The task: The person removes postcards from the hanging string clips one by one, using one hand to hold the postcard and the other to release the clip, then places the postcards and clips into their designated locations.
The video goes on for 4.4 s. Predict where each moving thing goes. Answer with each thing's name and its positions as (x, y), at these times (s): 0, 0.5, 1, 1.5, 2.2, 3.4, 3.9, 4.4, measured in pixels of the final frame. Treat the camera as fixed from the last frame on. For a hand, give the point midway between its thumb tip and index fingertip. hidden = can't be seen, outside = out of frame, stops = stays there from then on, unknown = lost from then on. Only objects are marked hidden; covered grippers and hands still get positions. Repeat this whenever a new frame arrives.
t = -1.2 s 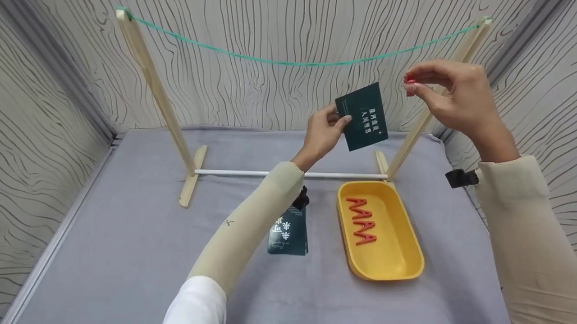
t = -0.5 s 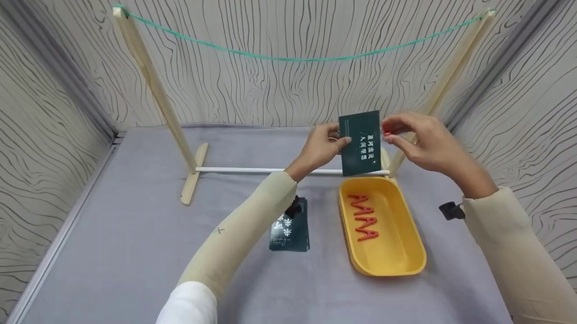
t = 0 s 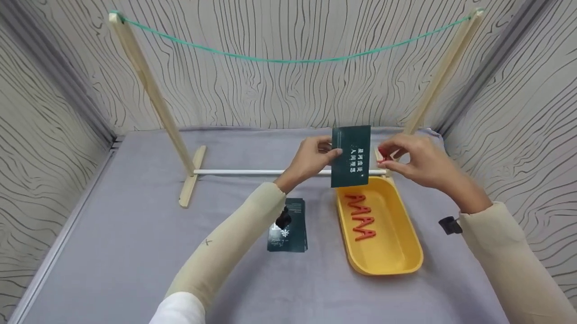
dark green postcard with white text: (351, 157) (329, 169) (317, 184) (307, 191) (298, 210) (287, 218) (287, 223) (287, 223)
red plastic clothespin: (384, 159) (374, 185) (367, 201) (362, 219) (359, 241) (359, 244) stops
left hand: (348, 157) (327, 169) (314, 183) (304, 189) (294, 205) (281, 211) (283, 215) (282, 216)
right hand: (384, 169) (370, 197) (365, 211) (365, 230) (366, 256) stops

